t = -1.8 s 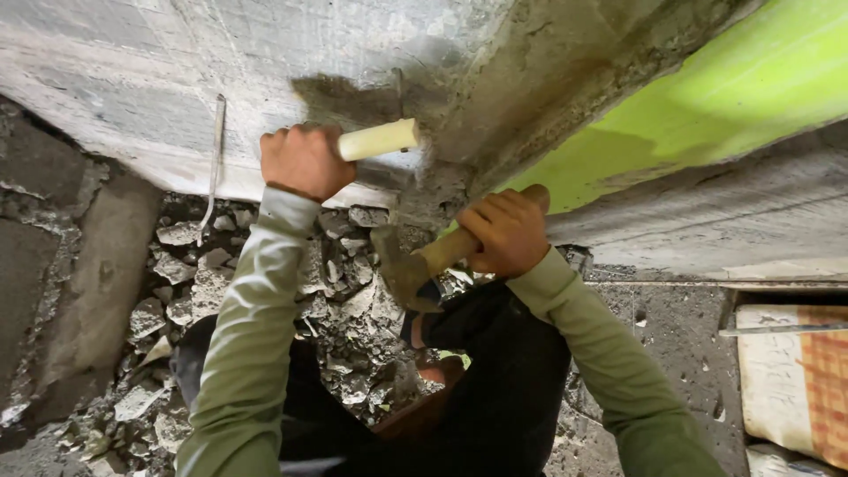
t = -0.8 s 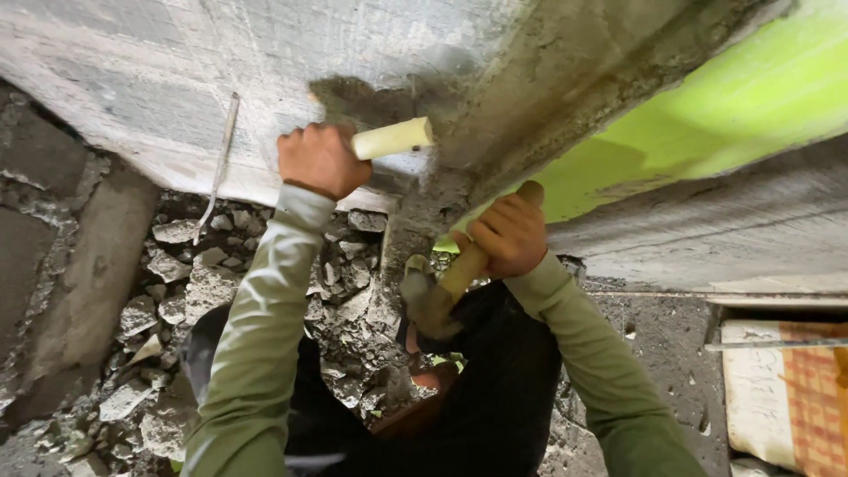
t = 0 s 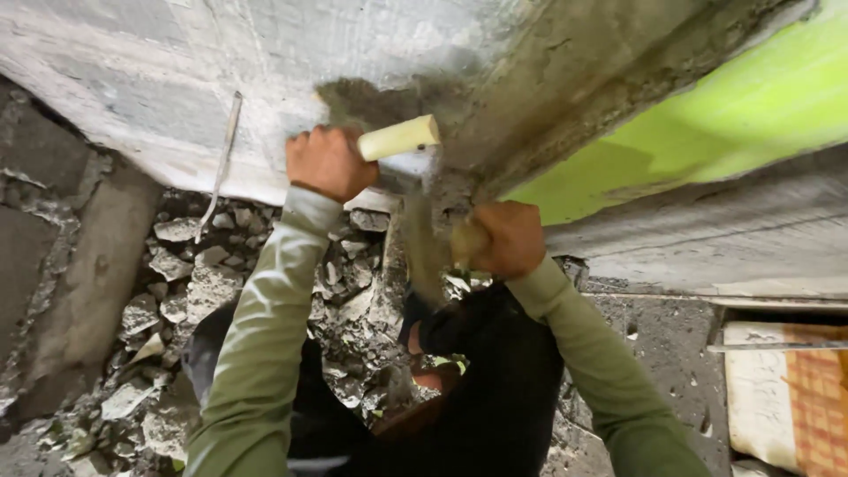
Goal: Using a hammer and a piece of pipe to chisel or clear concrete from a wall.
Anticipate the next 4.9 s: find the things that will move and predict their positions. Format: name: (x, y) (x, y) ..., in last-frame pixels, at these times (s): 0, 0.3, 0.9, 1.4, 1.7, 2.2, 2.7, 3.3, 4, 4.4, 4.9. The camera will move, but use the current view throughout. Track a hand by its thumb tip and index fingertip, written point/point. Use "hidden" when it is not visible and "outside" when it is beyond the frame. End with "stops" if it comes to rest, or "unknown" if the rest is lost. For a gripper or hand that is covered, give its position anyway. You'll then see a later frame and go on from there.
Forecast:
claw hammer with wooden handle: (461, 241) (455, 223) (454, 238) (455, 244) (459, 222) (461, 239) (464, 215) (497, 192) (461, 221) (468, 232) (501, 242)
left hand: (376, 160)/(355, 147) (374, 158)/(355, 147) (380, 161)/(353, 153) (380, 163)/(360, 158) (385, 166)/(360, 159) (387, 165)/(353, 155) (384, 165)/(354, 155) (371, 159)/(360, 151) (367, 155)/(339, 153) (371, 157)/(343, 151) (389, 166)/(359, 164)
right hand: (464, 253)/(476, 225) (473, 237)/(482, 215) (453, 251)/(468, 222) (451, 253)/(462, 220) (450, 226)/(462, 220) (452, 238)/(450, 221) (445, 231)/(461, 215) (457, 197)/(501, 146) (458, 234)/(464, 208) (457, 230)/(470, 210) (457, 209)/(466, 226)

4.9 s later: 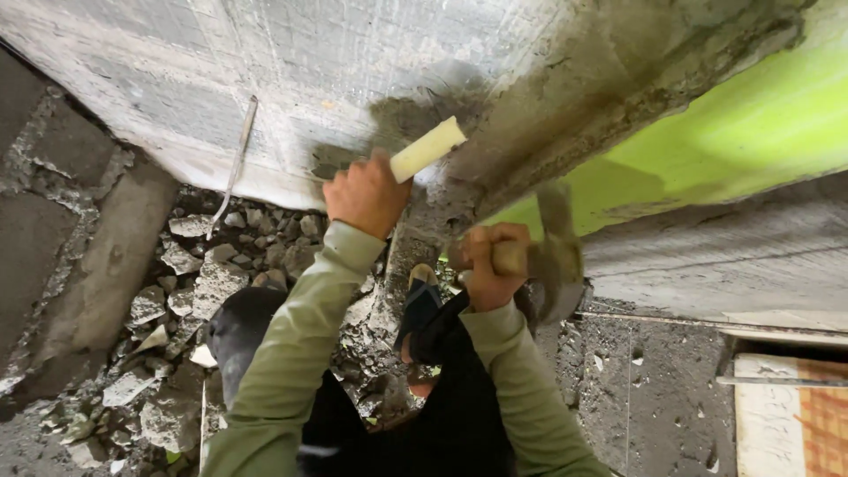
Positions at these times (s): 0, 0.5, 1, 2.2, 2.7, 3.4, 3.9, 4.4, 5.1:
claw hammer with wooden handle: (517, 258) (472, 258) (481, 232) (470, 245) (471, 250) (331, 284) (332, 305) (335, 286) (335, 295)
left hand: (411, 179)/(382, 175) (408, 175)/(391, 179) (416, 178)/(395, 179) (365, 149)/(411, 178) (380, 153)/(419, 181) (419, 158)/(421, 187) (426, 156)/(422, 190) (429, 159)/(429, 188) (433, 161)/(432, 189)
right hand: (476, 223)/(483, 241) (437, 219)/(434, 244) (445, 210)/(458, 223) (464, 211)/(475, 228) (467, 225)/(471, 227) (322, 321)/(321, 253) (333, 342)/(317, 280) (359, 312)/(345, 270) (344, 334)/(324, 286)

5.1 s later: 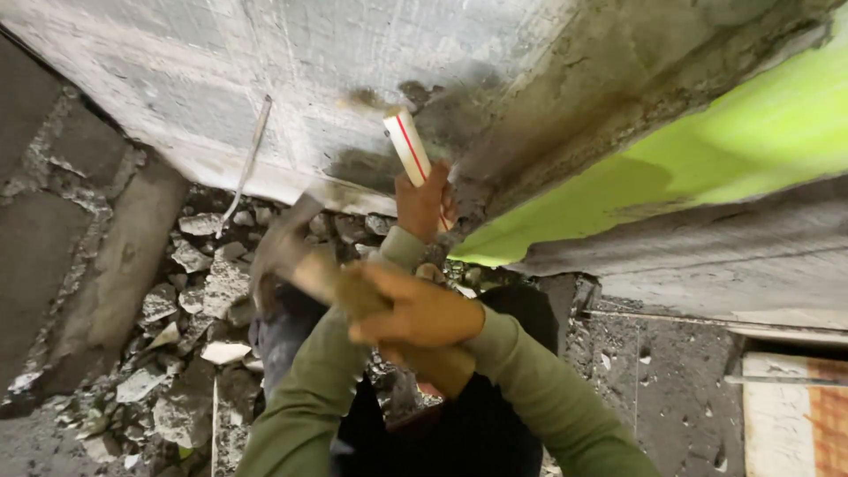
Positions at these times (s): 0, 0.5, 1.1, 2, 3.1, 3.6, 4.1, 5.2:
cream plastic pipe with red stripe: (417, 170) (421, 173) (416, 164) (442, 172) (478, 151) (461, 151) (461, 158) (447, 163)
claw hammer with wooden handle: (351, 293) (371, 290) (378, 281) (398, 292) (417, 233) (398, 250) (381, 285) (315, 394)
left hand: (442, 162)/(441, 189) (448, 173)/(447, 192) (446, 166)/(438, 183) (464, 182)/(462, 199) (490, 160)/(489, 162) (476, 164)/(470, 169) (479, 172)/(473, 169) (460, 172)/(462, 184)
right hand: (362, 331)/(339, 284) (383, 330)/(362, 278) (396, 330)/(382, 281) (409, 314)/(398, 263) (419, 245)/(419, 201) (406, 270)/(401, 224) (392, 296)/(392, 253) (339, 384)/(325, 344)

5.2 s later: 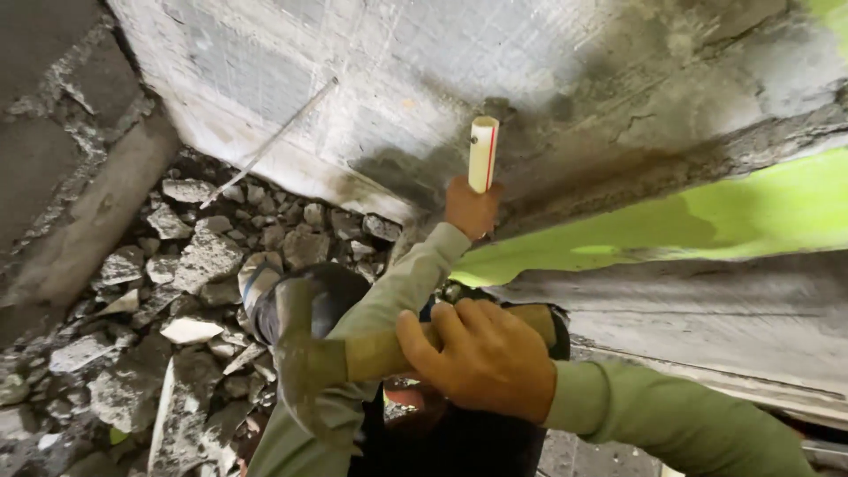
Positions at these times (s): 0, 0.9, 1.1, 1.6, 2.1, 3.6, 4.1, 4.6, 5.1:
cream plastic pipe with red stripe: (481, 176) (478, 169) (478, 169) (477, 171) (477, 179) (456, 178) (453, 178) stops
claw hammer with wooden handle: (391, 351) (481, 249) (480, 252) (499, 224) (429, 258) (457, 315) (535, 271) (544, 268) (509, 244)
left hand: (493, 186)/(490, 198) (490, 177)/(479, 177) (484, 177)/(468, 186) (460, 169)/(468, 157) (478, 190)/(465, 178) (460, 187)/(445, 174) stops
right hand: (410, 346)/(409, 305) (476, 251)/(512, 248) (485, 274)/(500, 248) (494, 247)/(518, 208) (420, 283)/(436, 238) (456, 311)/(454, 278) (505, 258)/(522, 257) (516, 241)/(524, 256) (489, 235)/(503, 221)

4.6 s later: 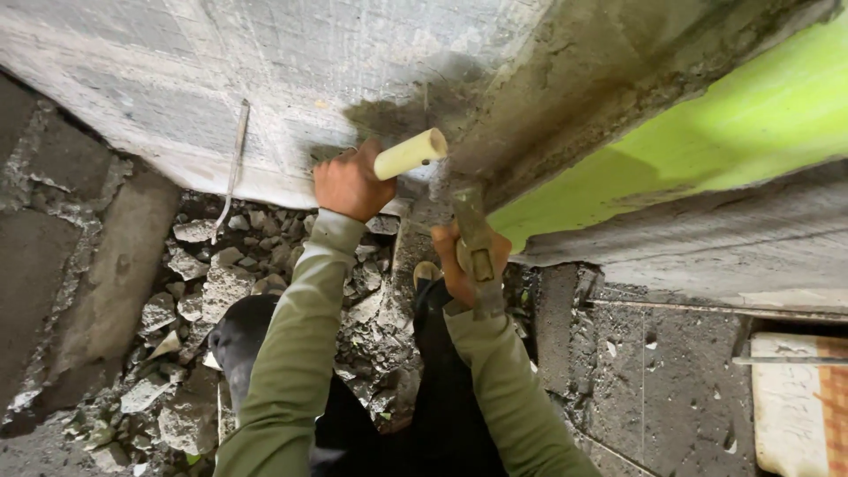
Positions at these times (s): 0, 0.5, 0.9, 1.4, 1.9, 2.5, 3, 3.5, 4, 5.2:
claw hammer with wooden handle: (473, 252) (439, 230) (455, 247) (465, 244) (443, 250) (428, 252) (443, 257) (434, 258) (431, 255) (431, 274)
left hand: (393, 168)/(372, 164) (395, 172)/(375, 160) (398, 168)/(377, 159) (400, 169)/(382, 163) (403, 172)/(384, 162) (396, 167)/(386, 161) (393, 181)/(380, 174) (402, 177)/(384, 169) (397, 171)/(386, 164) (406, 176)/(400, 166)
right hand: (432, 230)/(448, 243) (413, 226)/(426, 207) (416, 218)/(432, 232) (427, 219)/(441, 227) (413, 223)/(427, 230) (417, 224)/(421, 216) (417, 235)/(428, 243) (414, 241)/(420, 238) (412, 227)/(418, 234) (426, 243)/(418, 238)

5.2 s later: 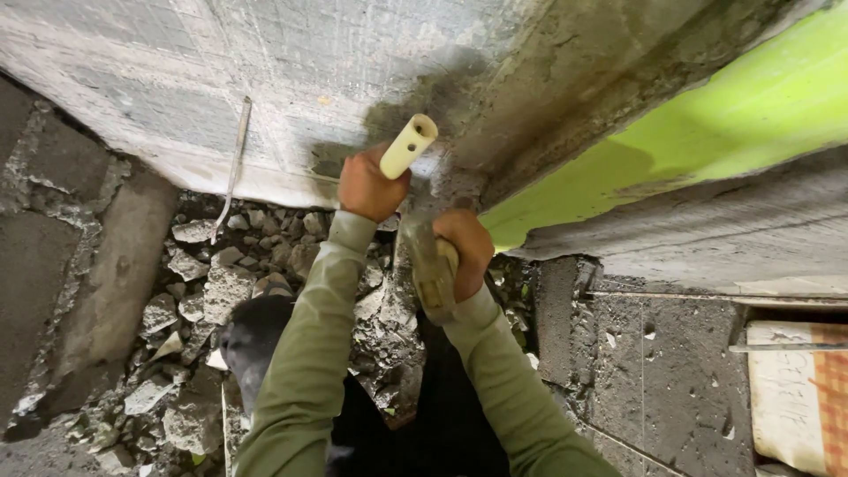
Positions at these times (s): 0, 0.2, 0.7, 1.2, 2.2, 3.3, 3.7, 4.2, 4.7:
claw hammer with wooden handle: (439, 262) (421, 217) (400, 246) (415, 257) (466, 197) (479, 218) (477, 219) (467, 234) (463, 232)
left hand: (409, 167)/(404, 157) (396, 162)/(399, 156) (412, 166)/(406, 169) (402, 156)/(406, 155) (390, 170)/(380, 164) (384, 160)/(368, 157) (388, 160)/(369, 156) stops
right hand: (433, 231)/(424, 228) (412, 209)/(421, 215) (391, 228)/(401, 231) (412, 208)/(418, 230) (437, 187)/(447, 194) (449, 199)/(462, 208) (445, 202)/(458, 208) (427, 209)/(445, 196) (431, 197)/(443, 210)

